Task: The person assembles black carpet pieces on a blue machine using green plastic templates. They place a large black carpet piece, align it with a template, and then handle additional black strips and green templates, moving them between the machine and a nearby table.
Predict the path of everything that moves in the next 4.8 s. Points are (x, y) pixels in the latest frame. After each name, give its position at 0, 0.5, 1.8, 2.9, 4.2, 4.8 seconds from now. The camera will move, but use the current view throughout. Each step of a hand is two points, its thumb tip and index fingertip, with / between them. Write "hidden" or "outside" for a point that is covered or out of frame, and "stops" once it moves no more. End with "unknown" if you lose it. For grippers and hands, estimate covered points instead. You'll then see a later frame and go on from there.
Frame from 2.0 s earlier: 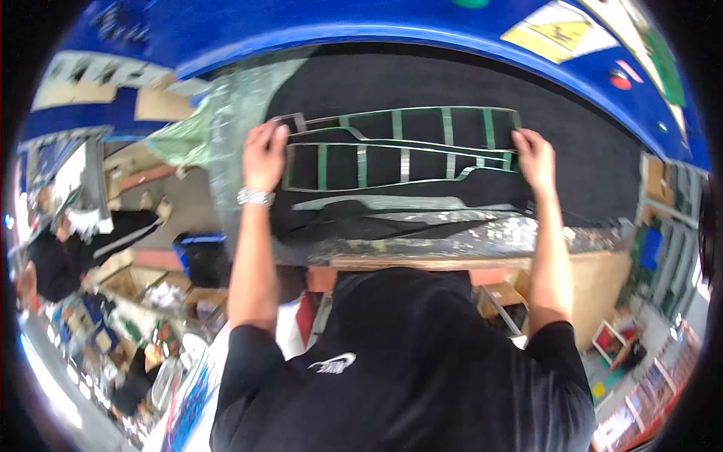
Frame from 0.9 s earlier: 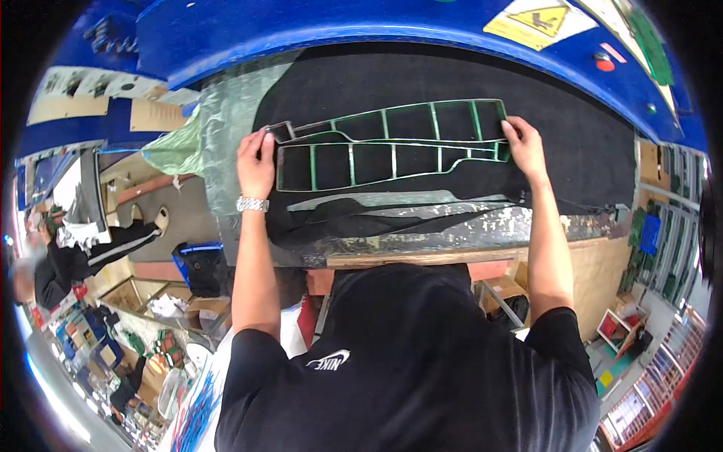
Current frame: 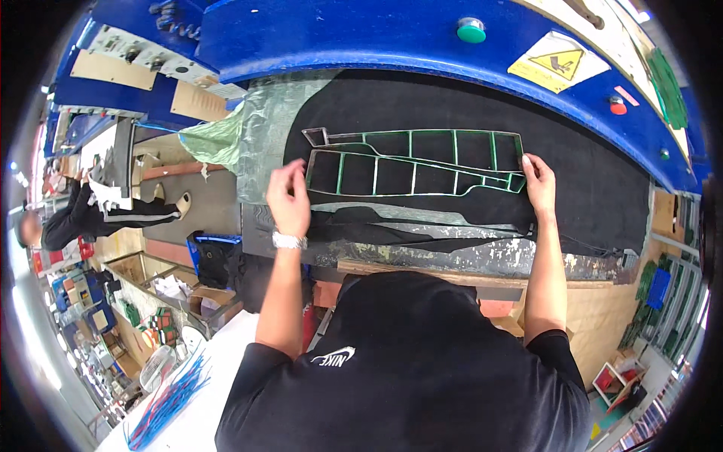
green ladder-shaped cutting die: (415, 177) (406, 159) hidden (386, 208) (429, 281) (427, 271)
sliding press bed with wooden edge: (435, 260) (437, 236) (460, 168) (397, 293) stops
left hand: (303, 172)/(302, 163) (400, 253)/(399, 236) (415, 174)/(414, 155) (297, 198)/(291, 194) (350, 226)/(343, 215) (292, 244)/(304, 240)
right hand: (524, 159)/(524, 157) (516, 168)/(516, 163) (493, 194)/(505, 180) (404, 233)/(399, 216) (455, 305)/(445, 298) (444, 289)/(442, 279)

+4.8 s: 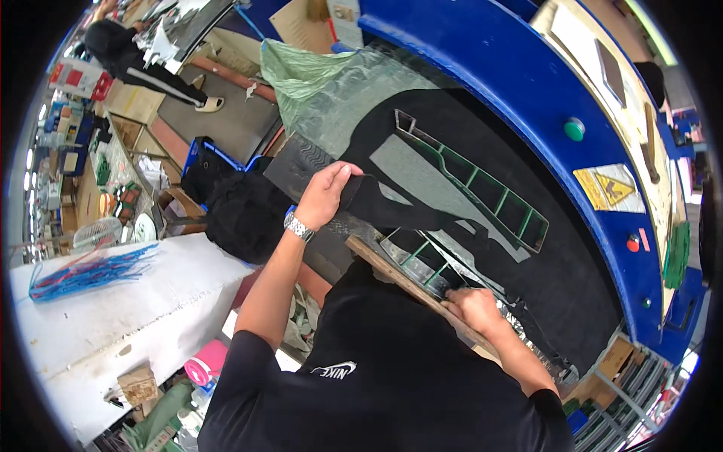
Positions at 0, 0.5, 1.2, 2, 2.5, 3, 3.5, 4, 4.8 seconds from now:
green ladder-shaped cutting die: (472, 177) (472, 177) (472, 177) (472, 177) (472, 177) (472, 177) (472, 177) (472, 177) (472, 150)
long tapered black carpet strip: (390, 209) (369, 245) (365, 365) (384, 357) (386, 341) (353, 319) (358, 239) (357, 176) (351, 134)
left hand: (352, 169)/(360, 176) (339, 253)/(346, 247) (338, 391)/(345, 377) (368, 391)/(361, 375) (363, 378)/(366, 365) (324, 362)/(322, 349) (303, 285)/(309, 279) (300, 225)/(301, 224) (357, 150)/(361, 148)
right hand: (450, 300)/(452, 290) (387, 266)/(373, 245) (384, 355)/(368, 354) (411, 334)/(415, 329) (425, 304)/(430, 298) (418, 258)/(417, 252) (436, 176)/(438, 166) (430, 96)/(435, 86) (468, 176)/(480, 139)

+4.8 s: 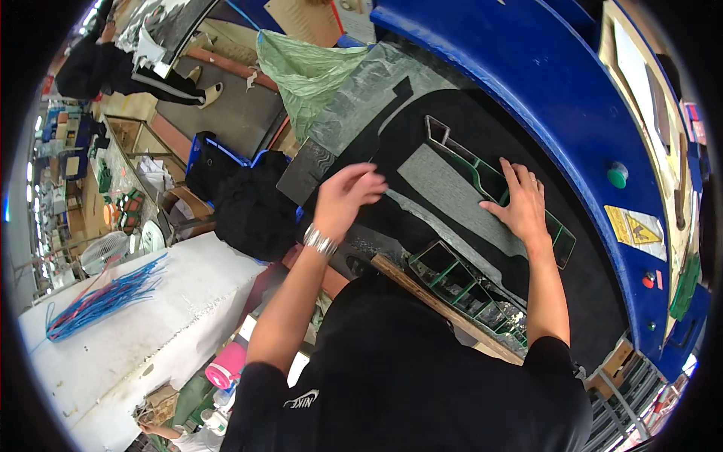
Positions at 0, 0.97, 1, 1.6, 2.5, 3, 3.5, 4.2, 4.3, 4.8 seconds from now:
long tapered black carpet strip: (359, 140) (359, 140) (359, 140) (359, 140) (359, 140) (359, 140) (359, 140) (388, 122) (377, 120) (273, 321)
long tapered black carpet strip: hidden (450, 204) (426, 220) (212, 436) (266, 397) (336, 233) (333, 189) (394, 114) (383, 111) (285, 271)
left hand: (368, 176)/(372, 170) (447, 173)/(441, 164) (435, 194)/(426, 169) (235, 390)/(235, 382) (321, 349)/(322, 335) (307, 282)/(308, 275) (304, 244)/(305, 243) (332, 312)/(336, 310) (333, 318)/(337, 315) (313, 312)/(304, 300)
right hand: (487, 202)/(503, 161) (515, 166)/(512, 155) (514, 168)/(513, 156) (474, 137)/(479, 123) (310, 352)/(308, 346) (441, 111)/(448, 109) (408, 86)/(412, 75) (425, 62)/(426, 58) (421, 57)/(427, 52) (258, 225)/(244, 219)

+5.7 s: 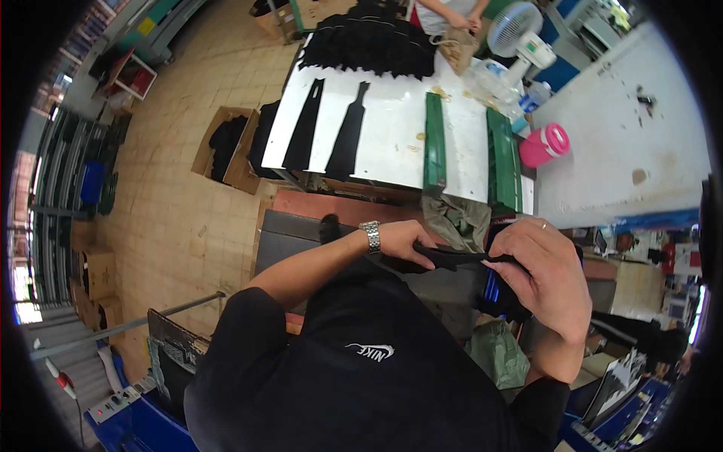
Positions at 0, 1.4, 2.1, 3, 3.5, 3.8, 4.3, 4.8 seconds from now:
green ladder-shaped cutting die: (404, 412) (404, 412) (404, 412) (404, 412) (415, 410) (409, 420) (446, 401) (471, 341)
long tapered black carpet strip: (452, 259) (305, 118) (311, 117) stops
long tapered black carpet strip: (452, 259) (304, 117) (313, 115) stops
left hand: (430, 269)/(436, 257) (300, 181)/(302, 186) (265, 238)/(266, 238) (350, 185)/(352, 185) (438, 361)/(436, 360) (407, 404)/(410, 424) (427, 396)/(439, 419) (444, 346)/(469, 324)
right hand: (497, 270)/(505, 253) (326, 86)/(326, 84) (324, 218)/(328, 216) (361, 347)/(366, 345) (385, 402)/(385, 419) (376, 406)/(379, 426) (417, 413)/(435, 427) outside

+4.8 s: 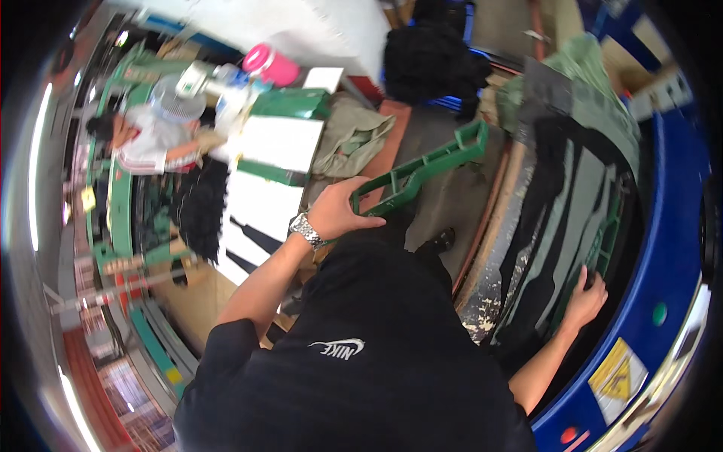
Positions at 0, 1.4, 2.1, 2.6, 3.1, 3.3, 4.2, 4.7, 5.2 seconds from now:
green ladder-shaped cutting die: (603, 249) (224, 191) (242, 164) (256, 150) (256, 157) (255, 159) (250, 168) stops
green ladder-shaped cutting die: (401, 181) (217, 202) (232, 173) (251, 157) (253, 163) (253, 165) (250, 174) stops
left hand: (382, 223)/(373, 185) (251, 189)/(261, 185) (264, 164)/(277, 167) (280, 205)/(295, 205) (369, 303)/(383, 309) (369, 302)/(377, 305) (331, 300)/(340, 305) (236, 273)/(261, 264) (138, 289)/(121, 270)
right hand: (587, 269)/(599, 271) (255, 195)/(260, 194) (265, 171)/(267, 170) (281, 157)/(283, 156) (287, 164)/(288, 164) (286, 166)/(288, 165) (354, 217)/(366, 233) (333, 178)/(353, 198) (341, 172)/(357, 185)

